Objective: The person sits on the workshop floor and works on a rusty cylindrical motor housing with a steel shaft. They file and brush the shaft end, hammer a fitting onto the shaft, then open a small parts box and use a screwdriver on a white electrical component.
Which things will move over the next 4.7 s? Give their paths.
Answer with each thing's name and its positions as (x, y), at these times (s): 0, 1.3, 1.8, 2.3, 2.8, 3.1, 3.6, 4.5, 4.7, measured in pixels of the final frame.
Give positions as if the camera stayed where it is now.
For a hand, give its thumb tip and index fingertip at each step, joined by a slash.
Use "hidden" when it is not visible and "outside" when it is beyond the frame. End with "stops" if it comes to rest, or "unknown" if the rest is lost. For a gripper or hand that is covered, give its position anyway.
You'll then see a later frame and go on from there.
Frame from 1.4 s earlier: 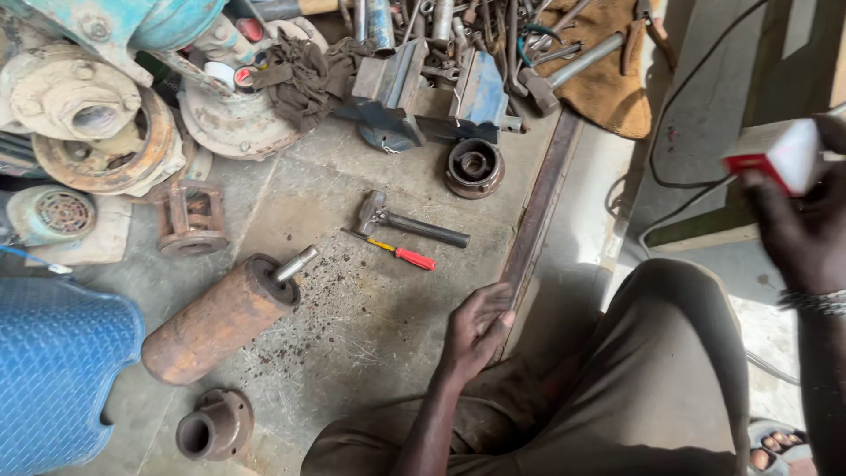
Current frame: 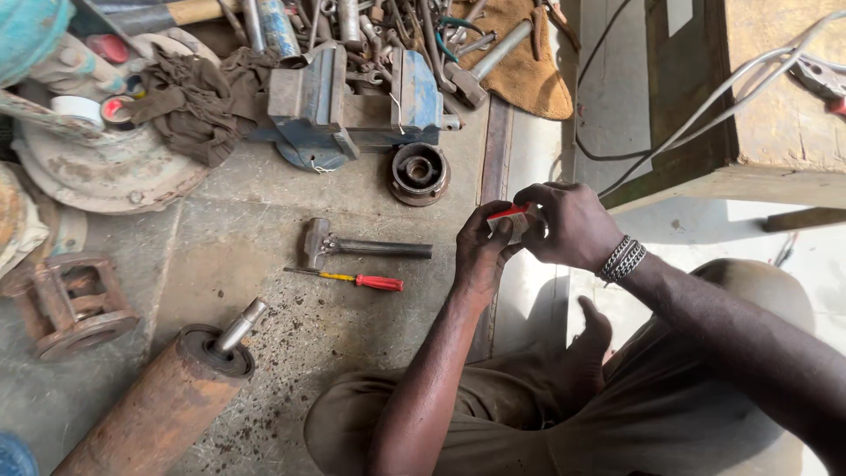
small red and white cardboard box: (510, 221) (488, 183) (309, 184) (304, 190) stops
white three-pin plug body: hidden (575, 234) (553, 198) (520, 202) (481, 186) (472, 182) (485, 196) (511, 195) (518, 198)
red-handled screwdriver: (360, 279) (360, 279) (360, 279) (360, 279) (360, 279) (360, 279) (360, 279) (627, 130) (636, 134)
left hand: (507, 222)/(508, 207) (480, 190)/(455, 155) (336, 193)/(298, 213) (527, 208)/(524, 175) (455, 172)/(473, 173) (445, 166)/(468, 177) (488, 199)/(499, 166) (474, 176)/(509, 173) (475, 181)/(517, 177)
right hand: (532, 228)/(521, 202) (594, 214)/(562, 210) (562, 210)/(549, 181) (550, 180)/(528, 194) (532, 218)/(518, 209) (529, 243)/(516, 231) (447, 287)/(445, 272) (665, 144)/(682, 109) (663, 170)/(681, 127)

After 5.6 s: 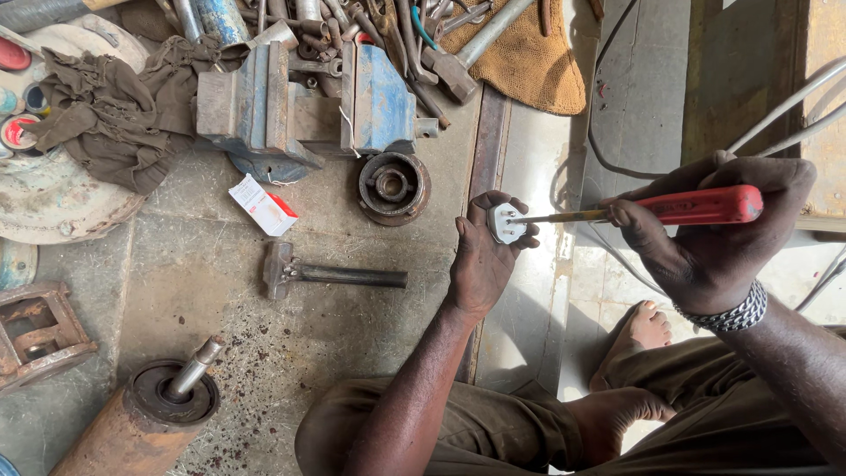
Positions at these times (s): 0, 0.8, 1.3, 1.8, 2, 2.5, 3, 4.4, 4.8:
white three-pin plug body: (505, 223) (510, 230) (451, 219) (442, 219) (437, 211) (476, 206) (372, 194) (498, 165) (512, 187)
red-handled screwdriver: (627, 213) (620, 232) (617, 223) (580, 266) (588, 265) (658, 173) (514, 347) (675, 185) (616, 184)
left hand: (460, 220)/(506, 199) (474, 227)/(511, 207) (449, 204)/(447, 203) (409, 201)/(435, 202) (405, 195)/(434, 187) (424, 201)/(467, 180) (310, 220)/(346, 178) (533, 203)/(495, 176) (525, 193)/(515, 171)
right hand: (625, 218)/(735, 174) (620, 255)/(657, 201) (599, 243)/(627, 211) (594, 271)/(632, 241) (611, 251)/(646, 212) (697, 147)/(735, 108) (512, 373)/(513, 352) (630, 244)/(646, 237) (602, 214)/(618, 192)

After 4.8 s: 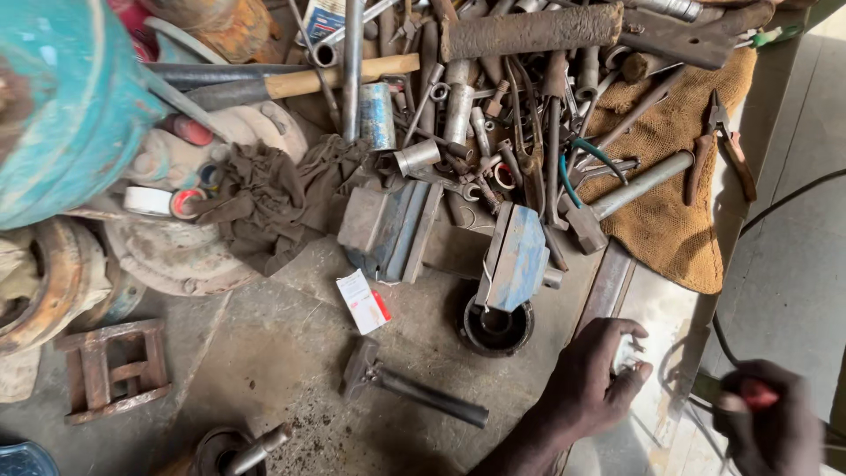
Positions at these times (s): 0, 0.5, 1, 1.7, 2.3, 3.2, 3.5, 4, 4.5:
white three-pin plug body: (627, 354) (620, 377) hidden hidden hidden (571, 333) (562, 302) (565, 308) (569, 304)
red-handled screwdriver: (753, 393) hidden hidden hidden hidden (607, 359) (657, 305) (633, 309) (611, 312)
green-handled screwdriver: (764, 38) (764, 38) (764, 38) (764, 38) (764, 38) (764, 38) (764, 38) (646, 265) (705, 254)
left hand: (643, 368)/(633, 338) (632, 393)/(623, 370) (632, 394)/(626, 385) (617, 396)/(618, 382) (619, 367)/(626, 349) (585, 352)/(587, 317) (578, 320)/(574, 286) (579, 323)/(578, 291) (587, 321)/(583, 288)
right hand: (708, 389)/(730, 368) (632, 315)/(643, 296) (623, 331)/(632, 312) (671, 100)/(685, 80) outside (576, 336)/(591, 316) (638, 248)/(667, 216) (632, 271)/(682, 256) (706, 275)/(763, 229)

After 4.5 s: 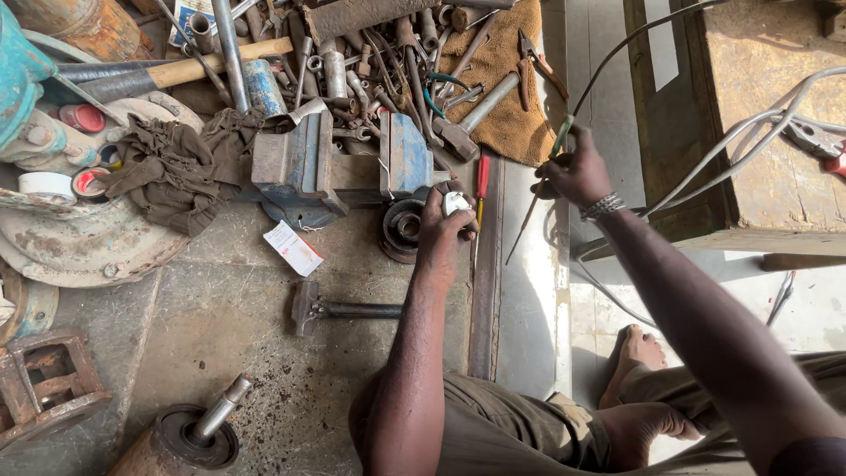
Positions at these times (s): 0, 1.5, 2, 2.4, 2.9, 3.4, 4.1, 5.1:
white three-pin plug body: (455, 205) (527, 238) (540, 264) (551, 285) (556, 285) (560, 291) (546, 274) (542, 273)
green-handled screwdriver: (550, 161) (664, 225) (634, 242) (603, 280) (602, 262) (607, 268) (612, 233) (607, 244)
left hand: (471, 212)/(462, 190) (506, 214)/(530, 220) (521, 238)/(537, 245) (542, 258)/(558, 266) (540, 257)/(556, 266) (546, 264)/(561, 272) (530, 248)/(547, 256) (529, 249)/(544, 255)
right hand: (543, 161)/(566, 118) (658, 227)/(754, 174) (636, 244)/(714, 181) (637, 271)/(636, 261) (728, 220)/(699, 210) (736, 229)/(699, 230) (620, 234)/(632, 179) (646, 228)/(642, 204)

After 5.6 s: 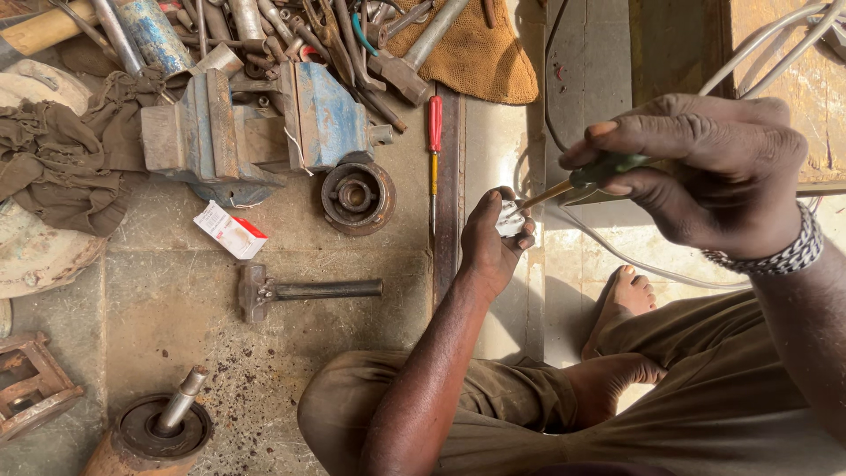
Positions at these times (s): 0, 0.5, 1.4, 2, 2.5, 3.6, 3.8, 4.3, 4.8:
white three-pin plug body: (510, 218) (510, 219) (508, 216) (504, 214) (502, 213) (421, 172) (439, 173) (446, 179) (427, 171)
green-handled screwdriver: (584, 178) (578, 194) (594, 165) (586, 179) (589, 151) hidden hidden hidden (447, 267)
left hand: (494, 194)/(511, 197) (495, 195)/(512, 198) (492, 190)/(508, 194) (488, 191)/(503, 193) (488, 188)/(502, 191) (394, 153)/(411, 150) (418, 152)/(436, 150) (427, 155)/(444, 150) (402, 152)/(419, 145)
right hand: (612, 176)/(606, 134) (621, 192)/(601, 175) (626, 177)/(618, 124) (622, 174)/(611, 140) (633, 146)/(618, 106) (458, 280)/(449, 263) (512, 170)/(496, 163) (501, 168)/(475, 165) (479, 185)/(473, 176)

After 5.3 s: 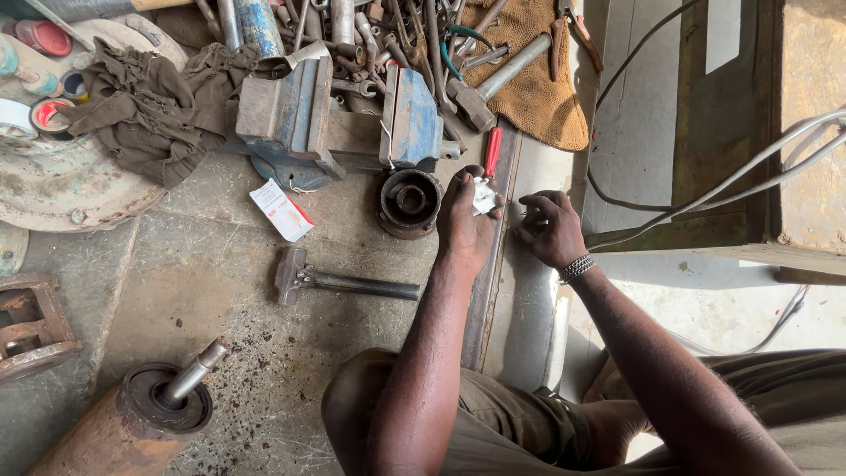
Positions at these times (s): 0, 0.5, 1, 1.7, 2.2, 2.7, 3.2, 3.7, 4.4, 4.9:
white three-pin plug body: (482, 197) (517, 218) (536, 209) (551, 207) (546, 222) (555, 214) (574, 199) (563, 197) (564, 209) (550, 210)
white plug cover: hidden hidden (510, 224) (499, 210) (500, 202) (505, 195) hidden hidden (522, 180) (522, 180)
left hand: (464, 176)/(478, 173) (493, 185)/(529, 191) (489, 193)/(522, 200) (494, 196)/(506, 189) (498, 205)/(497, 178) (499, 203)/(496, 177) (576, 226)/(589, 177) (572, 219)/(580, 174) (570, 230)/(571, 187) (551, 223)/(548, 196)
right hand: (521, 227)/(522, 198) (514, 242)/(521, 192) (533, 231)/(542, 191) (547, 228)/(554, 200) (542, 242)/(549, 212) (556, 230)/(552, 208) (601, 205)/(571, 194) (600, 192)/(568, 196) (592, 222)/(583, 197) (573, 231)/(567, 214)

